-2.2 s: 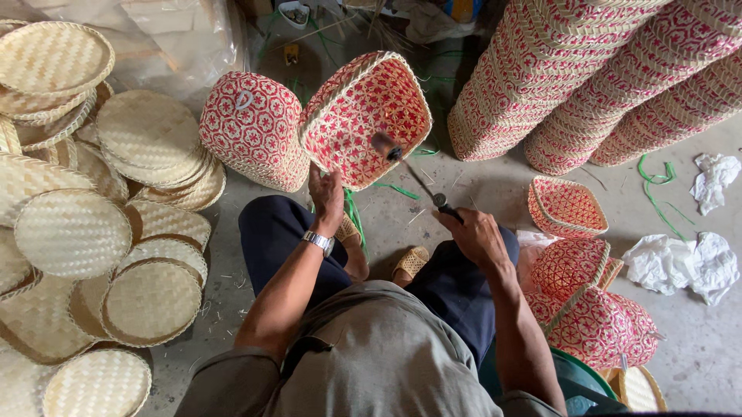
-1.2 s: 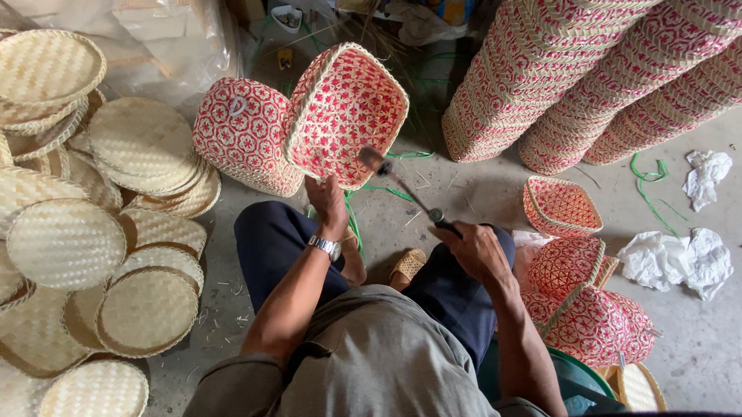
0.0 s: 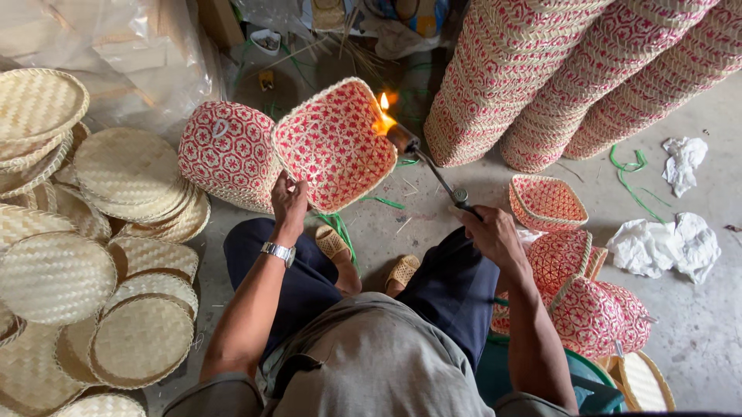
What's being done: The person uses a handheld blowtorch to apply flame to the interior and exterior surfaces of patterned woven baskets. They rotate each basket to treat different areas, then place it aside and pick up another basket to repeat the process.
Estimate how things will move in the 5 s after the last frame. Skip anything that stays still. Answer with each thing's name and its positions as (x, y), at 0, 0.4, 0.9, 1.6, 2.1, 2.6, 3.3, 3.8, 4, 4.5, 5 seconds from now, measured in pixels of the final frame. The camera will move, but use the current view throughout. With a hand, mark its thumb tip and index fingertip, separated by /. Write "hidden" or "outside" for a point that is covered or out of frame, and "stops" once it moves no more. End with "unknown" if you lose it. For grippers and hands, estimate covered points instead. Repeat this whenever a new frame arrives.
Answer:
handheld gas blowtorch: (441, 178) (457, 178) (441, 178) (442, 197) (429, 172) (419, 192) (477, 130) (469, 117) (474, 111) (417, 125) (387, 178)
red patterned woven basket: (335, 145) (338, 152) (343, 158) (339, 139) (357, 140) (365, 147) (370, 145) (399, 158) (408, 181) (401, 217) (361, 173)
left hand: (302, 182)/(300, 174) (301, 180)/(295, 168) (303, 177)/(300, 172) (301, 169)/(301, 165) (326, 175)/(322, 163) (330, 175)/(332, 169) (347, 195)/(340, 188) (387, 226)/(387, 203) (340, 199)/(323, 180) (354, 236)/(360, 222) (331, 215)/(330, 209)
right hand: (458, 213)/(470, 233) (474, 217)/(479, 238) (462, 218)/(470, 231) (465, 235)/(474, 253) (448, 211)/(453, 214) (434, 220)/(447, 225) (455, 192)/(470, 202) (456, 171)/(468, 180) (468, 169)/(478, 179) (434, 179)/(451, 174) (408, 216)/(420, 217)

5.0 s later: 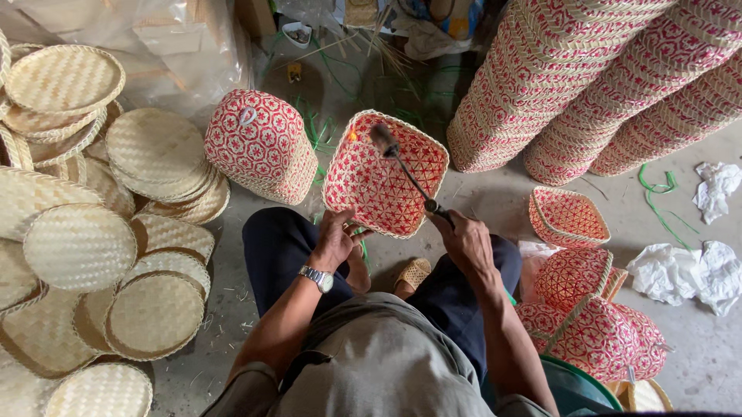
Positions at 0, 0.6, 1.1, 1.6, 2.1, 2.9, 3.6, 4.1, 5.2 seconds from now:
handheld gas blowtorch: (413, 180) (414, 189) (404, 208) (429, 188) (443, 183) (473, 204) (464, 194) (454, 197) (495, 173)
red patterned woven basket: (385, 174) (367, 148) (350, 139) (358, 145) (369, 157) (349, 143) (346, 135) (348, 114) (271, 88)
left hand: (352, 212)/(351, 207) (344, 196)/(343, 189) (337, 192)/(322, 178) (340, 195)/(324, 183) (341, 197)/(333, 184) (298, 149)/(299, 155) (322, 106)/(336, 82) (331, 126)/(316, 93) (234, 139)/(241, 123)
right hand: (431, 219)/(442, 222) (431, 222)/(446, 232) (431, 233)/(445, 243) (447, 223)/(458, 228) (457, 221)/(463, 225) (500, 237)/(493, 256) (493, 229)/(494, 255) (482, 227)/(486, 251) (517, 227)/(513, 250)

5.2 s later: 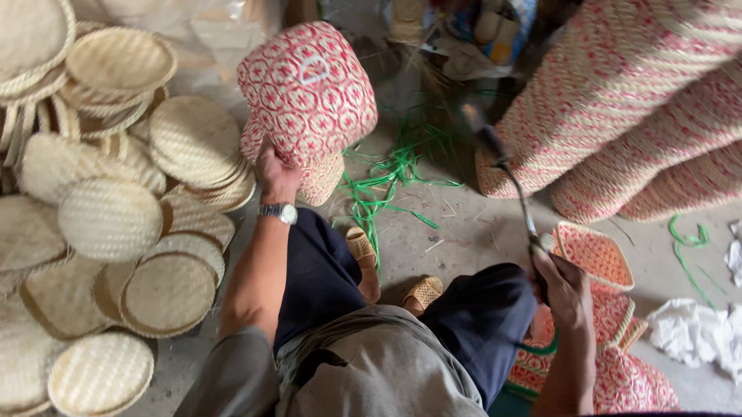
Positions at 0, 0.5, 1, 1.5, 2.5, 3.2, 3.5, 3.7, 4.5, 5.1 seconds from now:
handheld gas blowtorch: (521, 195) (512, 194) (500, 196) (506, 202) outside (719, 255) (720, 256) (709, 256) (712, 246) (583, 212)
red patterned woven basket: (308, 90) (265, 116) (277, 120) (270, 115) (267, 123) stops
red patterned woven basket: (592, 256) (592, 256) (592, 256) (592, 256) (592, 256) (592, 256) (592, 256) (573, 222) (471, 195) (401, 119)
left hand: (267, 135)/(275, 121) (243, 153)/(254, 147) (262, 138)/(232, 142) (295, 133)/(252, 77) (334, 154)/(310, 118) (549, 244)/(557, 226) (551, 253)/(577, 230) (553, 251)/(551, 244) (452, 228)/(454, 226) (393, 173)/(391, 173)
right hand: (538, 251)/(531, 274) (530, 252)/(521, 274) (515, 254)/(510, 277) (522, 262)/(515, 279) (665, 296)/(649, 301) (659, 251)/(648, 251) (661, 252)/(649, 253) (655, 254)/(644, 257) (654, 254)/(635, 260) (560, 265)/(559, 267)

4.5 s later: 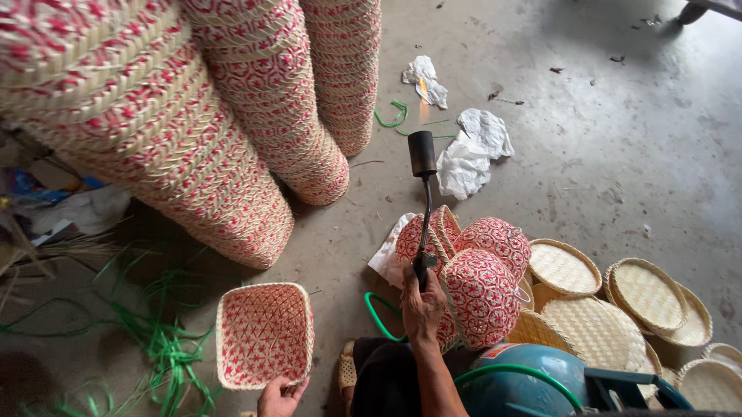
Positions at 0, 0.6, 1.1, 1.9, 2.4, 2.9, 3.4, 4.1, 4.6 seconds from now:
handheld gas blowtorch: (427, 217) (325, 351) outside outside outside outside outside outside (289, 363)
red patterned woven basket: (264, 336) outside outside outside outside outside outside (225, 403) (220, 416)
left hand: (288, 371)/(289, 360) outside outside outside outside outside outside outside outside
right hand: (409, 268)/(406, 280) (365, 416)/(370, 398) outside outside outside outside outside outside outside/(350, 414)

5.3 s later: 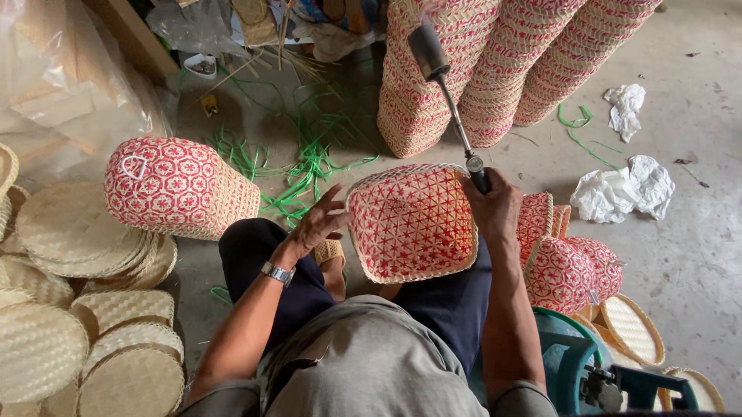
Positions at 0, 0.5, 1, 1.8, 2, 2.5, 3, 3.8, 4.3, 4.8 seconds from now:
handheld gas blowtorch: (457, 119) (415, 163) (381, 179) (379, 196) (385, 197) (399, 177) (390, 209) (417, 180) (422, 190) (422, 180)
red patterned woven basket: (412, 222) (369, 181) (364, 169) (348, 154) (340, 145) (330, 135) (312, 128) (325, 142) (324, 151) (331, 163)
left hand: (347, 217)/(338, 186) (324, 210)/(334, 200) (325, 204)/(326, 193) (324, 203)/(311, 191) (319, 198)/(298, 183) (312, 192)/(282, 177) (299, 188)/(264, 174) (298, 186)/(277, 167) (283, 170)/(274, 157) (286, 157)/(282, 161)
right hand: (464, 180)/(477, 189) (445, 217)/(452, 211) (405, 217)/(417, 220) (401, 219)/(416, 224) (406, 223)/(421, 228) (415, 213)/(429, 221) (421, 236)/(430, 239) (438, 217)/(453, 232) (441, 218)/(452, 241) (441, 215)/(450, 239)

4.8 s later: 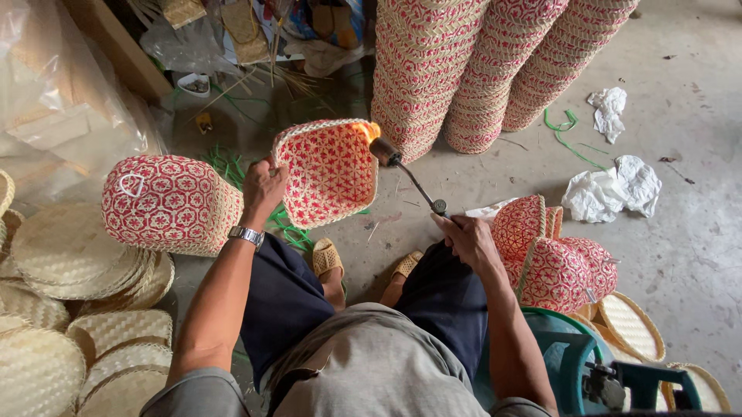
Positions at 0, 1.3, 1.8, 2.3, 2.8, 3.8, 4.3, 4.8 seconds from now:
handheld gas blowtorch: (416, 184) (414, 206) (418, 199) (428, 192) (438, 189) (423, 212) (432, 200) (430, 176)
red patterned woven basket: (326, 171) (324, 164) (336, 163) (319, 174) (302, 173) (288, 134) (296, 138) (311, 158)
left hand: (282, 167)/(278, 170) (313, 136)/(311, 124) (311, 173)/(312, 161) (277, 169)/(278, 166) (238, 171)/(239, 163) (237, 172)/(249, 159) (236, 166)/(243, 158) (261, 165)/(261, 160)
right hand: (436, 218)/(446, 242) (448, 239)/(455, 262) (445, 230)/(453, 253) (461, 224)/(462, 243) (472, 222)/(468, 238) (460, 244)/(454, 256) (462, 235)/(459, 255) (462, 212)/(467, 236)

